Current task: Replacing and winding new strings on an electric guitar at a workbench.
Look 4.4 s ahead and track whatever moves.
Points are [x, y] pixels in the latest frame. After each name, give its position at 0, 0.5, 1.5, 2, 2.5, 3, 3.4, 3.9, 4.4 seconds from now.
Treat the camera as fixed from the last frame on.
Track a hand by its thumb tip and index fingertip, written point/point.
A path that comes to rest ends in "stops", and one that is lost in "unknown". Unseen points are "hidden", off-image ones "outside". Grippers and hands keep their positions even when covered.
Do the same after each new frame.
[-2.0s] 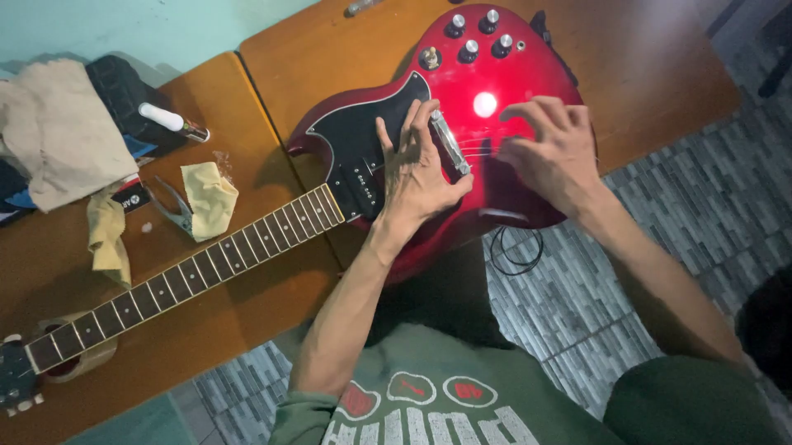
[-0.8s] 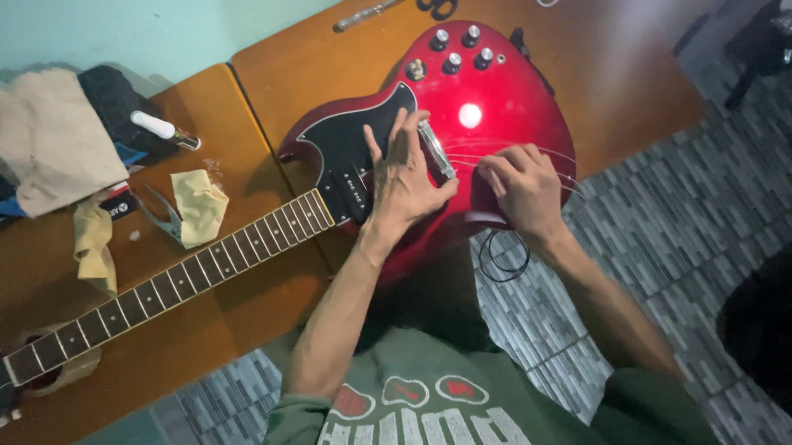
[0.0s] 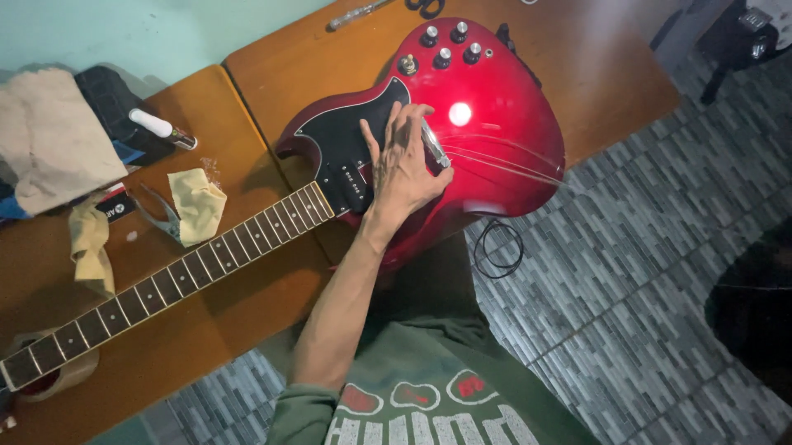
thick metal guitar string: [507, 169] [473, 169] [455, 189] [448, 191] [412, 183] [276, 278] [228, 272] [83, 357] [91, 361]
left hand: [448, 175]/[432, 112] [444, 177]/[424, 111] [458, 157]/[434, 183] [456, 165]/[433, 187] [411, 193]/[420, 226] [108, 408]/[133, 404] [19, 366]/[46, 368] outside outside
right hand: [727, 220]/[729, 229] [466, 176]/[463, 162] [457, 183]/[446, 176] [445, 193]/[448, 186] [438, 175]/[434, 172] [440, 168]/[451, 144] [443, 186]/[444, 150] [87, 343]/[88, 346] outside

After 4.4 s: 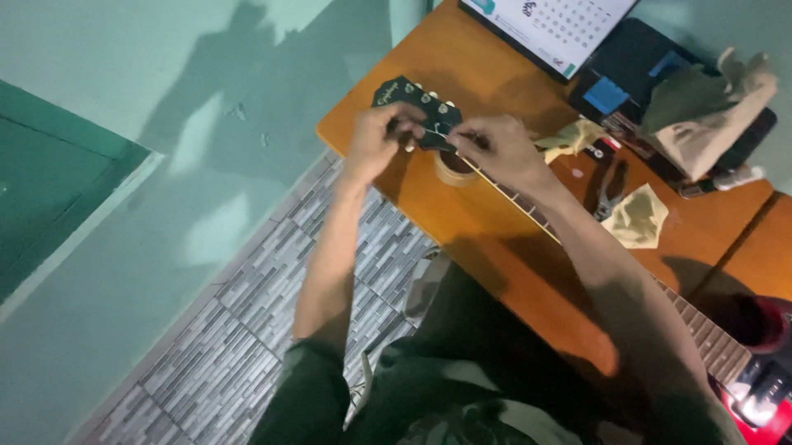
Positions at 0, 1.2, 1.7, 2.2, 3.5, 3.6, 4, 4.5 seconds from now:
thick metal guitar string: [551, 230] [525, 207] [524, 206] [523, 206] [524, 189] [527, 200] [610, 293] [602, 286]
left hand: [413, 125]/[427, 121] [408, 135]/[409, 123] [410, 135]/[413, 123] [411, 134]/[414, 121] [394, 134]/[395, 133] [392, 135]/[395, 136] [395, 135]/[394, 140] [386, 133]/[389, 135]
right hand: [454, 146]/[449, 142] [448, 139]/[442, 133] [451, 135]/[444, 128] [451, 135]/[443, 129] [509, 185]/[507, 177] [514, 196]/[512, 192] [503, 187]/[497, 189] [444, 136]/[453, 131]

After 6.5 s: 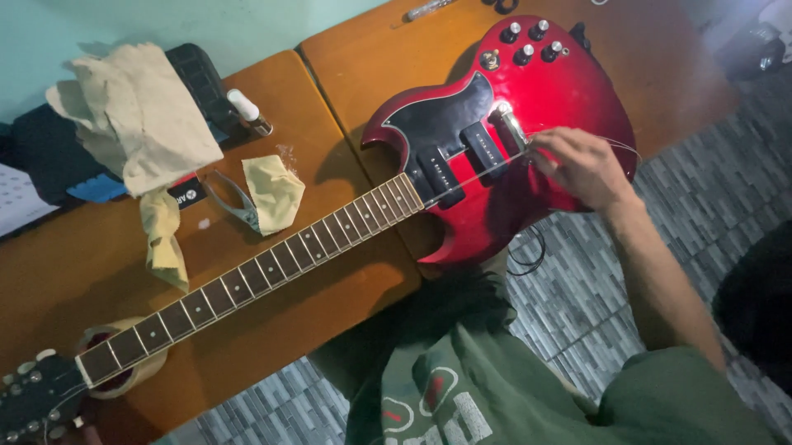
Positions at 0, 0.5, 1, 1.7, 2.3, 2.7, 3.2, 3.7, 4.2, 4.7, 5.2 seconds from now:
thick metal guitar string: [316, 266] [317, 268] [272, 286] [328, 253] [322, 261] [323, 250] [318, 256] [321, 256] [323, 254] [311, 278] [320, 272]
right hand: [533, 157]/[530, 147] [529, 146]/[525, 153] [267, 305]/[260, 294] [70, 395]/[82, 402] [123, 384]/[68, 396] [204, 335]/[188, 330] [101, 367]/[96, 361] [95, 378]/[91, 367] [89, 386]/[90, 375] [186, 347]/[172, 334] [148, 357]/[145, 352]

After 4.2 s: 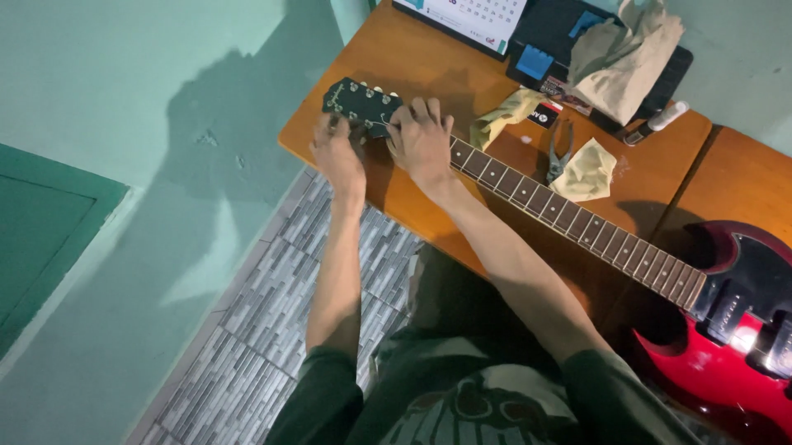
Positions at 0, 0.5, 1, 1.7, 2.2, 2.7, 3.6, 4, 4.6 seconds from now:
left hand: [349, 127]/[352, 121] [352, 133]/[358, 130] [354, 134]/[359, 132] [364, 161]/[356, 143] [359, 141]/[365, 149] [356, 140]/[367, 149] [360, 142]/[367, 150] [362, 139]/[365, 152] [361, 147]/[367, 161]
right hand: [389, 133]/[397, 129] [460, 181]/[471, 167] [439, 159]/[443, 155] [415, 152]/[421, 140] stops

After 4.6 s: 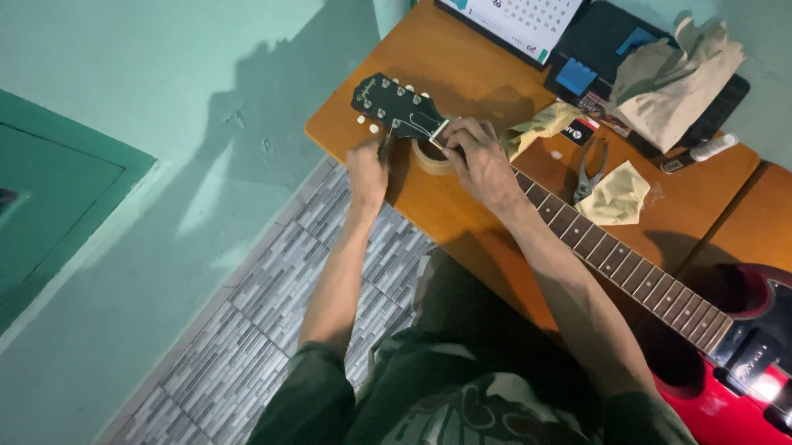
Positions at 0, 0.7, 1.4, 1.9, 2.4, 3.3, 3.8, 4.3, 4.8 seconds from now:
thick metal guitar string: [590, 265] [590, 268] [590, 268] [590, 264] [587, 265] [606, 249] [595, 253] [581, 261] [581, 261]
left hand: [389, 145]/[393, 159] [389, 144]/[391, 152] [391, 143]/[393, 153] [397, 138]/[394, 132] [385, 141]/[390, 146] [390, 139]/[396, 152] [390, 141]/[392, 151] [385, 140]/[394, 150] [379, 140]/[376, 141]
right hand: [443, 153]/[449, 151] [443, 153]/[449, 152] [443, 154]/[451, 152] [414, 140]/[418, 136] [408, 149]/[412, 141] [412, 128]/[414, 125] [435, 128]/[435, 119] [501, 277]/[516, 254] [641, 357]/[669, 346]

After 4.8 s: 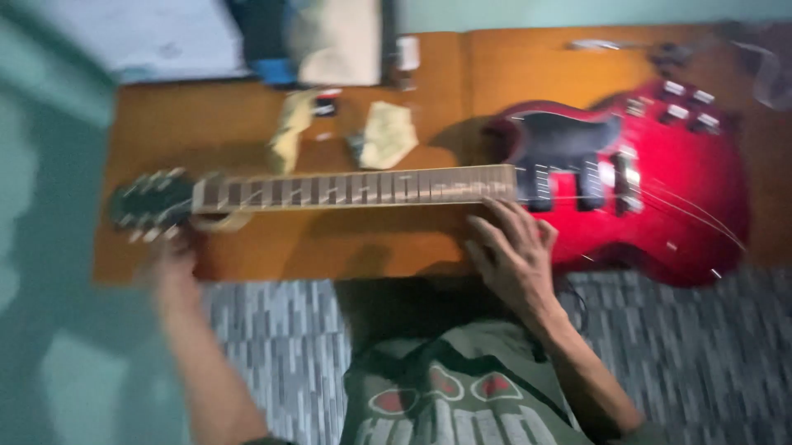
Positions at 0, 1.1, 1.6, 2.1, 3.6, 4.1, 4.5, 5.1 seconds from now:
thick metal guitar string: [402, 201] [395, 210] [404, 209] [397, 209] [418, 196] [418, 197] [418, 200] [388, 211]
cream guitar tuning key: [171, 232] [242, 223] [242, 223] [242, 223] [175, 237] [167, 235] [175, 235] [212, 229]
left hand: [167, 237]/[163, 241] [623, 205]/[625, 192] [628, 193]/[621, 198] [632, 194]/[619, 199] [193, 233]/[185, 239] [175, 231]/[182, 240] [182, 232]/[188, 237] [235, 200]/[239, 201]
right hand: [469, 245]/[472, 223] [657, 202]/[656, 193] [653, 194]/[658, 191] [648, 197]/[648, 193] [375, 201]/[343, 178] [370, 208]/[348, 186] [376, 215]/[348, 184] [597, 309]/[584, 277]

